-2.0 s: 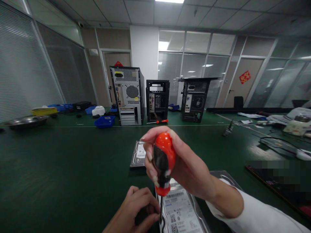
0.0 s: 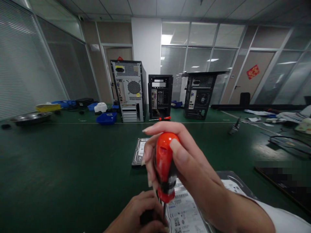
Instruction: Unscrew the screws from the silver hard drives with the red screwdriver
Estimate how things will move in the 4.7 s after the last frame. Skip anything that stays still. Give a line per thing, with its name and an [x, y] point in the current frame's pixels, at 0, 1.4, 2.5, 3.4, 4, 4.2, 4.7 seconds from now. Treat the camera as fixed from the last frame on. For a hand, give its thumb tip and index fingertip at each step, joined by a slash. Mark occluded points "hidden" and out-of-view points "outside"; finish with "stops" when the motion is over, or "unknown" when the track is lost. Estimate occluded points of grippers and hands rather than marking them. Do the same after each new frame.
red and black screwdriver: [166, 172] [170, 181] [163, 178] [161, 179] [169, 175] [168, 178] [165, 176]

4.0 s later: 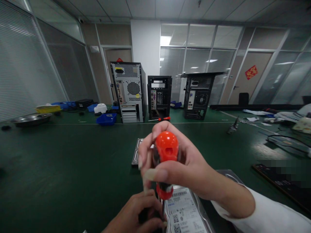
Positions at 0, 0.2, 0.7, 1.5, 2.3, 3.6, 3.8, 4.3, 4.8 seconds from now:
red and black screwdriver: [166, 168] [164, 170] [162, 169] [170, 168] [163, 168] [153, 173] [156, 167] [158, 168] [161, 168]
right hand: [152, 174]/[153, 143] [164, 152]/[145, 140] [155, 157]/[144, 137] [155, 165]/[157, 140] [165, 144]/[146, 143] [152, 154]/[133, 145] [141, 186]/[144, 141] [146, 178]/[148, 146] [164, 140]/[144, 145]

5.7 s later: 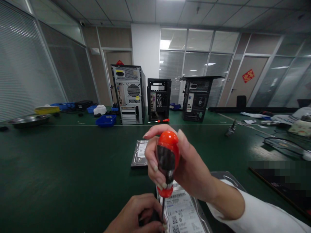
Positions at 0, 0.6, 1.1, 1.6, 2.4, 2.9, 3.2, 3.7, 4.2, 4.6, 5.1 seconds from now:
red and black screwdriver: [167, 167] [164, 167] [160, 167] [166, 169] [168, 167] [167, 171] [170, 170] [170, 170] [168, 169] [170, 171] [171, 171]
left hand: [165, 232]/[164, 223] [166, 227]/[163, 226] [165, 227]/[164, 224] [165, 228]/[163, 223] [163, 230]/[162, 224] [162, 231]/[164, 223] [165, 227]/[163, 224] [165, 229]/[164, 225] [166, 227]/[163, 225] [165, 230]/[163, 225] [154, 224]/[162, 218]
right hand: [170, 138]/[151, 139] [172, 138]/[149, 143] [170, 137]/[143, 137] [160, 167]/[153, 142] [154, 178]/[160, 144] [167, 153]/[158, 147] [169, 148]/[161, 144] [172, 144]/[162, 143] [173, 136]/[156, 144] [164, 156]/[162, 143] [159, 169]/[162, 142]

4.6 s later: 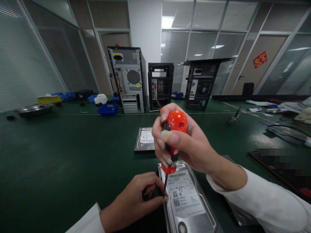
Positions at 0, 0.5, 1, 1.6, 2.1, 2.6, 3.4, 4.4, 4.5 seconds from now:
red and black screwdriver: [173, 148] [173, 148] [169, 147] [166, 146] [165, 146] [162, 146] [165, 144] stops
left hand: [166, 201]/[164, 198] [156, 196]/[163, 192] [158, 198]/[164, 193] [156, 197]/[164, 194] [156, 197]/[164, 195] [156, 197]/[164, 193] [156, 197]/[164, 195] [169, 200]/[165, 196] [169, 200]/[166, 197]
right hand: [166, 133]/[164, 121] [161, 145]/[164, 121] [159, 146]/[162, 120] [163, 129]/[154, 123] [169, 120]/[152, 121] [162, 130]/[148, 121] [167, 121]/[148, 112] [153, 151]/[158, 121] [162, 131]/[154, 114]

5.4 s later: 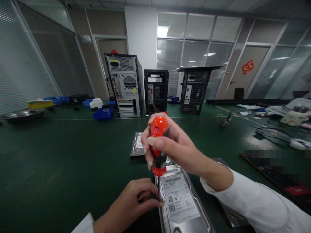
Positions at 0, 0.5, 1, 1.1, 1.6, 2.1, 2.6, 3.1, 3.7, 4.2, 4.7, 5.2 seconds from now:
red and black screwdriver: [159, 150] [161, 150] [170, 146] [169, 139] [170, 131] [171, 134] [169, 130] [172, 129] [176, 129] [176, 128] [166, 129] [164, 131]
silver hard drive with white label: [180, 199] [180, 200] [181, 192] [181, 184] [179, 178] stops
left hand: [164, 204]/[160, 203] outside/[161, 168] [179, 231]/[167, 168] [181, 227]/[164, 161] [177, 217]/[162, 156] [172, 192]/[167, 167] [165, 175]/[164, 175] stops
right hand: [150, 145]/[151, 127] [152, 146]/[152, 127] [165, 134]/[163, 122] [166, 130]/[163, 119] [168, 117]/[167, 112] [167, 128]/[165, 118] [167, 120]/[155, 108] [172, 116]/[161, 110] [177, 120]/[167, 109] [177, 118]/[169, 109] [162, 111]/[153, 112] [156, 115]/[151, 114]

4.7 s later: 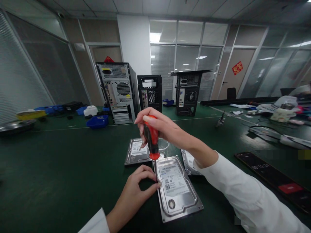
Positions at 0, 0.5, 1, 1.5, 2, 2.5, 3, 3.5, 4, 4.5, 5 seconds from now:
right hand: [146, 122]/[138, 123] [140, 127]/[137, 126] [144, 121]/[135, 122] [143, 127]/[143, 126] [144, 130]/[144, 122] [144, 128]/[145, 125] [142, 138]/[144, 126] [142, 137]/[144, 126] [150, 114]/[141, 127] [151, 116]/[141, 130] [142, 128]/[143, 127]

